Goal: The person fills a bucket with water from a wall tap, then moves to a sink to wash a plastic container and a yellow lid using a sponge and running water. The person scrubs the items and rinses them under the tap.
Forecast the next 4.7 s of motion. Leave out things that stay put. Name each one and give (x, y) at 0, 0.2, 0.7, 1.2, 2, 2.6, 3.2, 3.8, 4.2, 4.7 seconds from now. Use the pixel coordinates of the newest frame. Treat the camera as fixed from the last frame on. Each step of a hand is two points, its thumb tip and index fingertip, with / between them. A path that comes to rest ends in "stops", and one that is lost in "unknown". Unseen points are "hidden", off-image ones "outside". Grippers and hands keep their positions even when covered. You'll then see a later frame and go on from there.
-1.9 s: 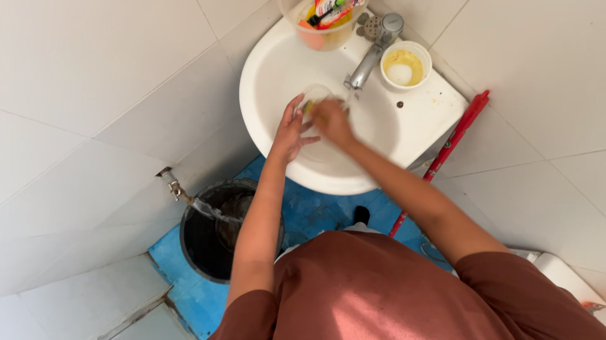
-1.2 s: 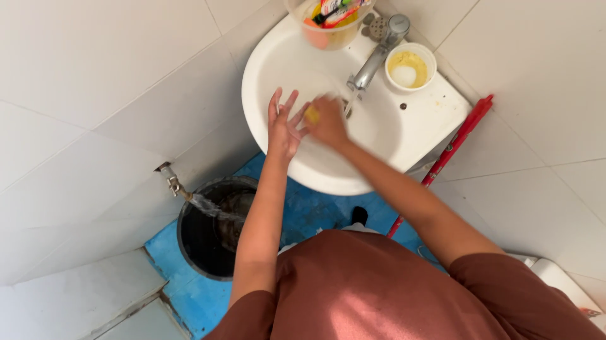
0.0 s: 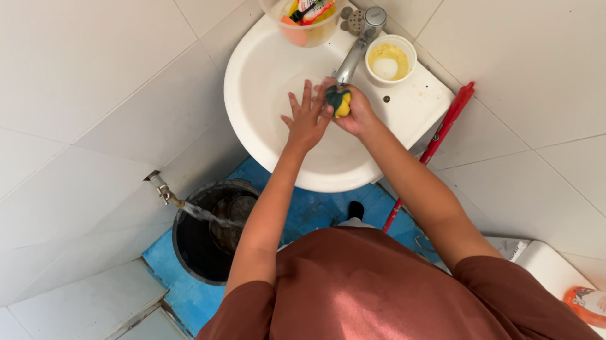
yellow and green sponge: (338, 101) (332, 102) (297, 109) (286, 120) (304, 90) (290, 111) (308, 102) (324, 94) (328, 106) (337, 98)
clear plastic lid: (311, 106) (310, 101) (308, 109) (307, 109) (320, 128) (311, 111) (323, 118) (299, 99) (293, 94) (306, 109)
left hand: (332, 103)/(324, 83) (331, 101)/(307, 74) (278, 95)/(289, 82) (271, 98)/(277, 82) (289, 104)/(303, 96) (282, 107)/(292, 99) (293, 107)/(297, 103) (261, 90)/(266, 93) (252, 99)/(255, 88) (289, 110)/(275, 86)
right hand: (330, 85)/(327, 84) (327, 89)/(315, 83) (294, 111)/(297, 87) (295, 111)/(293, 86) (302, 93)/(299, 73) (290, 126)/(276, 113) (332, 70)/(337, 84) (324, 106)/(328, 73) (330, 113)/(324, 110) (338, 99)/(337, 78)

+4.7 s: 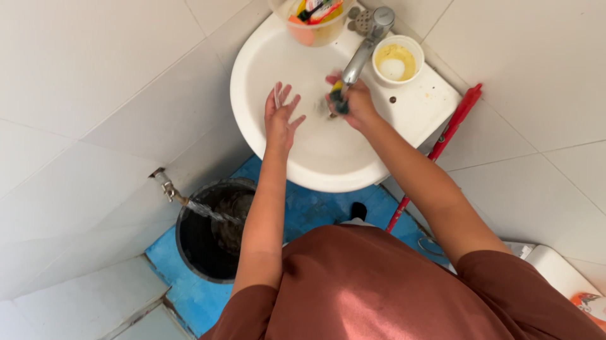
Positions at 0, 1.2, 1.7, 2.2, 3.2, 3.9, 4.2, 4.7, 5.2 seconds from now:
yellow and green sponge: (339, 96) (416, 88) (423, 99) stops
clear plastic lid: (308, 107) (311, 112) (322, 138) (323, 152) (333, 156) (338, 150) stops
clear plastic container: (310, 15) (310, 15) (310, 15) outside (268, 83) (290, 101) (294, 113) (295, 102) (300, 114)
red detergent sachet: (322, 8) (322, 8) (322, 8) outside (300, 81) (316, 48) (332, 37) (357, 18) (357, 18)
green and black toothbrush: (315, 8) (315, 8) (315, 8) outside (265, 133) (286, 147) (285, 159) (282, 160) (313, 91)
round yellow lid: (319, 13) (319, 13) (319, 13) (318, 11) (284, 93) (301, 111) (306, 120) (304, 118) (301, 115)
orange soap bar: (301, 30) (301, 30) (301, 30) (303, 32) (263, 106) (276, 126) (278, 130) (276, 120) (277, 127)
left hand: (291, 107)/(277, 83) (292, 107)/(287, 86) (316, 133)/(321, 115) (291, 16)/(283, 32) (257, 117)/(241, 103) (284, 129)/(257, 116) (284, 134)/(261, 116) (270, 116)/(261, 108) (281, 125)/(266, 107)
right hand: (340, 96)/(339, 75) (401, 92)/(406, 67) (335, 133)/(340, 116) (335, 155)/(324, 149) (356, 168)/(347, 154) (346, 20)/(352, 25) unknown

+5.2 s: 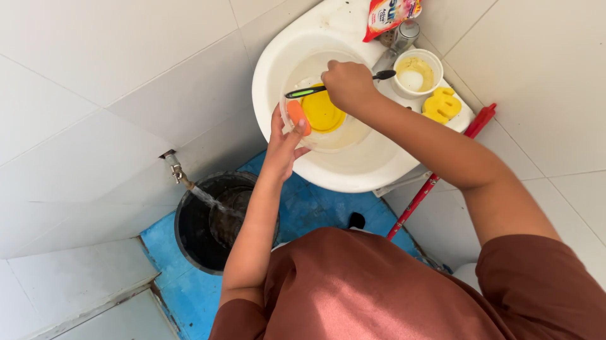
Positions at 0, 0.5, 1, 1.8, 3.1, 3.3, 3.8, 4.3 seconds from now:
clear plastic container: (328, 102) (311, 96) (299, 92) (291, 84) (325, 115) (340, 119) (343, 113) (347, 115)
green and black toothbrush: (339, 85) (354, 73) outside (355, 130) (488, 77) (461, 97) (444, 72) (414, 72)
round yellow lid: (322, 110) (314, 93) (350, 20) (351, 32) stops
orange soap bar: (297, 117) (291, 120) (272, 113) (340, 119) (358, 108) stops
left hand: (301, 116)/(287, 99) (284, 110)/(273, 99) (275, 112)/(257, 93) (306, 122)/(287, 78) (298, 104)/(285, 101) (316, 102)/(303, 104) (313, 106)/(303, 103) (314, 109)/(309, 102)
right hand: (337, 83)/(336, 85) (333, 66)/(333, 63) (369, 7)/outside (344, 112)/(346, 122) (495, 99)/(484, 91) (459, 122)/(456, 116) (438, 108)/(426, 102) (435, 100)/(423, 81)

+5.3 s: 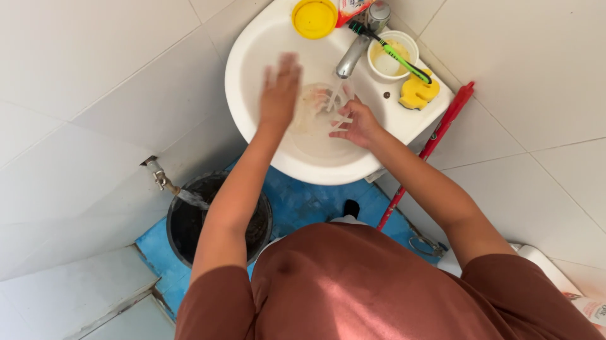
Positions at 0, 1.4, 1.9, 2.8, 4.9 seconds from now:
yellow and green sponge: (419, 90) (419, 90) (419, 90) (419, 90) (296, 86)
left hand: (294, 97)/(298, 68) (294, 130)/(303, 124) (290, 74)/(281, 62) (291, 98)/(275, 83) (278, 87)/(283, 73)
right hand: (344, 113)/(343, 88) (335, 106)/(343, 87) (345, 94)/(320, 131) (401, 124)/(427, 104) (295, 81)/(292, 82)

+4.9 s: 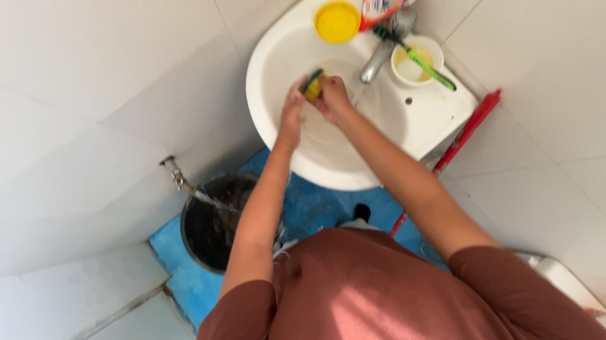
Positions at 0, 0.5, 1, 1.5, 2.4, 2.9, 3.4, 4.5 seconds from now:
yellow and green sponge: (313, 84) (315, 87) (337, 135) (334, 131) (327, 122) (329, 108) (326, 113) (359, 92)
left hand: (296, 84)/(301, 71) (301, 84)/(301, 81) (297, 85)/(299, 70) (302, 89)/(306, 75) (294, 81)/(298, 76) (309, 88)/(306, 91) (310, 85)/(302, 98) (321, 120)/(319, 119)
right hand: (311, 79)/(308, 80) (314, 73)/(324, 74) (333, 138)/(329, 132) (325, 107)/(328, 103) (320, 133)/(317, 127) (324, 109)/(332, 110) (319, 100)/(317, 101) (357, 84)/(360, 92)

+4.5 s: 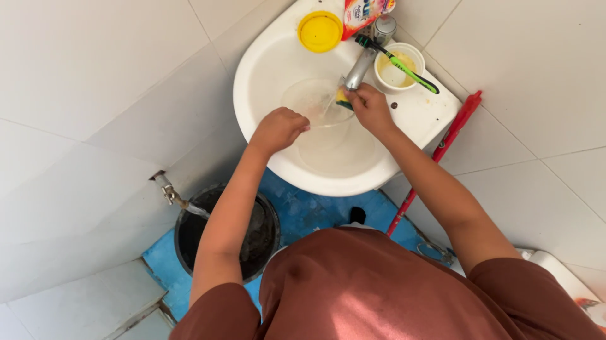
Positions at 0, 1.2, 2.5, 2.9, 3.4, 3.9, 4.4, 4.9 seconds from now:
yellow and green sponge: (345, 98) (337, 92) (323, 93) (329, 91) (315, 78) (325, 126) (324, 98) (333, 111)
clear plastic container: (317, 111) (299, 110) (301, 115) (302, 113) (306, 108) (308, 112) (304, 111) (307, 107)
left hand: (310, 128)/(307, 127) (259, 99)/(266, 107) (274, 109)/(271, 113) (272, 104)/(273, 113) (276, 106)/(274, 110) (278, 108)/(277, 115) (276, 105)/(278, 111) (283, 99)/(292, 94)
right hand: (342, 91)/(346, 99) (337, 81)/(337, 79) (320, 93)/(321, 85) (328, 86)/(331, 88) (314, 79)/(319, 79) (314, 123)/(320, 117) (322, 107)/(320, 84) (332, 121)/(336, 99)

